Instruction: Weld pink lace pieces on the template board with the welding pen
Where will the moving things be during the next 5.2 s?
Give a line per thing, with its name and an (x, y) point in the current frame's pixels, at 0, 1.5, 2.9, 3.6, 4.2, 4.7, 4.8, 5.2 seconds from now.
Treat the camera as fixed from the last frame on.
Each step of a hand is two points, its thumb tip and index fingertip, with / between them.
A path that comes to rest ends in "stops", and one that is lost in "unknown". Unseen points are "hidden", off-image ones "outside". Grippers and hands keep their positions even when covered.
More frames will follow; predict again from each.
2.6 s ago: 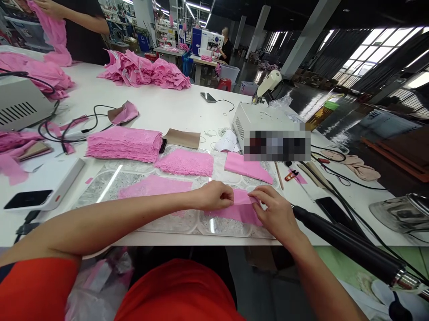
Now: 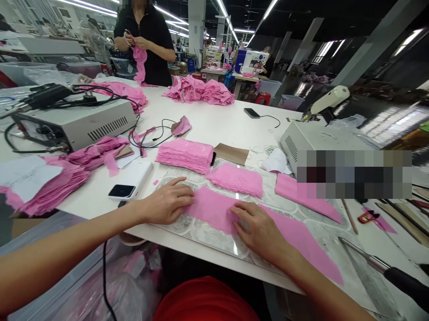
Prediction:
pink lace piece: (213, 209) (203, 195) stops
black welding pen: (406, 284) (406, 284) outside outside outside outside outside outside
left hand: (180, 204)/(192, 207) (290, 247)/(310, 238) (297, 252)/(314, 246) (298, 253)/(314, 246) (298, 247)/(315, 240) (257, 225)/(272, 233) (256, 225)/(272, 233) (259, 248)/(274, 240)
right hand: (237, 219)/(229, 210) (359, 281)/(353, 263) outside outside outside unknown

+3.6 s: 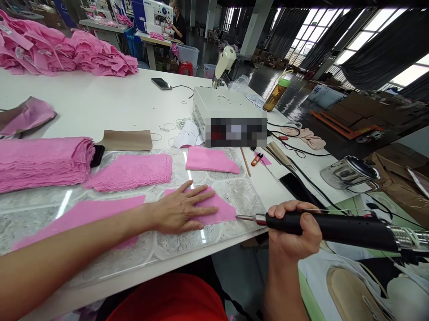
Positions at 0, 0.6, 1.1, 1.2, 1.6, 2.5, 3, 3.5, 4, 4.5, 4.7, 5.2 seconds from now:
black welding pen: (342, 230) (337, 239) (253, 256) (246, 257) (283, 263) (305, 254) (286, 245) (273, 239) hidden hidden hidden hidden
left hand: (204, 228)/(218, 211) (199, 225)/(215, 207) (158, 224)/(179, 222) (158, 225)/(179, 222) (159, 251)/(178, 230) (153, 259)/(171, 240) (153, 249)/(172, 226) unknown

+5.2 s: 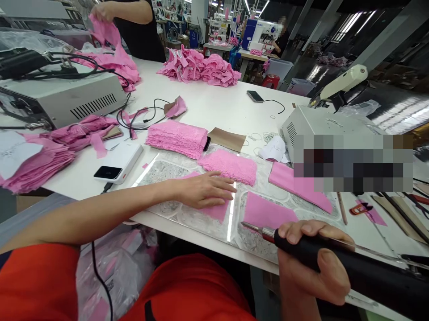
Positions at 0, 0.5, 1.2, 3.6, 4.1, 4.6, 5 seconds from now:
black welding pen: (359, 272) (324, 256) (312, 247) hidden (285, 227) (267, 224) (211, 212)
left hand: (225, 204)/(235, 204) (207, 213)/(220, 211) (206, 214)/(219, 211) (167, 192)/(167, 195) (187, 190)/(197, 188) (185, 188)/(194, 185) (182, 193)/(189, 187)
right hand: (319, 250)/(324, 237) (287, 238)/(289, 223) (276, 230)/(278, 221) unknown

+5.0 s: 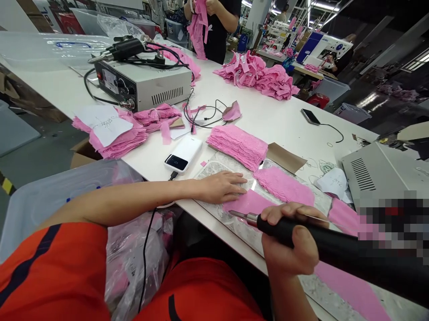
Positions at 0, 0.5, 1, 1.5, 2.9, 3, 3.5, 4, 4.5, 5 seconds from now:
black welding pen: (342, 251) (319, 233) (316, 236) (366, 208) (334, 208) (331, 208) (324, 206) outside outside outside
left hand: (238, 199)/(244, 194) (238, 200)/(244, 194) (239, 198)/(245, 194) (232, 203)/(243, 202) (212, 197)/(225, 202) (211, 198)/(225, 203) (211, 197)/(226, 202) (227, 200)/(243, 203) (237, 205)/(253, 201) (238, 206)/(255, 201)
right hand: (293, 223)/(300, 214) (281, 216)/(286, 206) (275, 214)/(283, 211) (317, 184)/(325, 183) (286, 192)/(292, 189) (282, 191)/(288, 188) (275, 190)/(280, 191) (391, 213)/(401, 216) (384, 216)/(392, 218) (380, 213)/(389, 217)

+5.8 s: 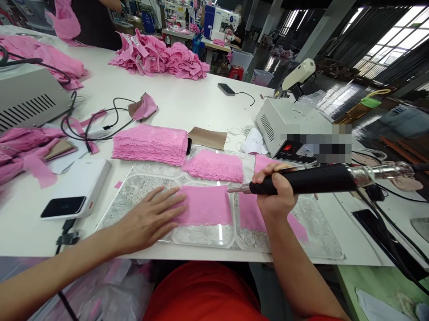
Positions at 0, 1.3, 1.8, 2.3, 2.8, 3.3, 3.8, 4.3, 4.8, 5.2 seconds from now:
black welding pen: (310, 180) (311, 182) (315, 183) (309, 185) (285, 174) (275, 172) (256, 169) (253, 171) (227, 174) (225, 175)
left hand: (174, 223)/(190, 209) (240, 253)/(245, 228) (238, 262)/(245, 239) (240, 265)/(245, 240) (183, 213)/(188, 198) (184, 213)/(188, 200) (180, 213)/(185, 203) (161, 225)/(171, 215) (159, 231)/(169, 220) (158, 232)/(167, 221)
right hand: (272, 175)/(275, 173) (269, 178)/(273, 178) (278, 185)/(278, 181) (273, 187)/(274, 184) (249, 168)/(255, 167) (242, 169)/(247, 169) (224, 166)/(229, 166) (221, 170)/(227, 167) (195, 174)/(202, 171) (195, 175)/(201, 174)

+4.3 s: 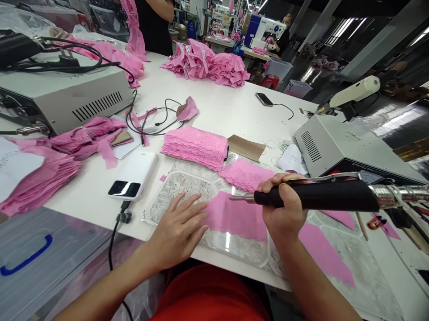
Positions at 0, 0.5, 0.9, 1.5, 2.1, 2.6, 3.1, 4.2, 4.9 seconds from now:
black welding pen: (322, 195) (293, 193) (290, 193) (284, 197) outside (427, 221) (417, 221) (422, 227) (420, 225)
left hand: (202, 223)/(212, 216) (200, 229)/(208, 220) (199, 229)/(207, 221) (197, 231)/(206, 224) (237, 239)/(252, 235) (287, 247)/(291, 229) (286, 245)/(290, 230) (283, 265)/(293, 251) (287, 265)/(294, 251)
right hand: (278, 185)/(284, 183) (251, 183)/(258, 182) (250, 184)/(257, 185) (244, 191)/(249, 189) (376, 195)/(381, 189) (371, 203)/(373, 198) (363, 201)/(362, 196) (363, 213)/(362, 209) (359, 211)/(362, 209)

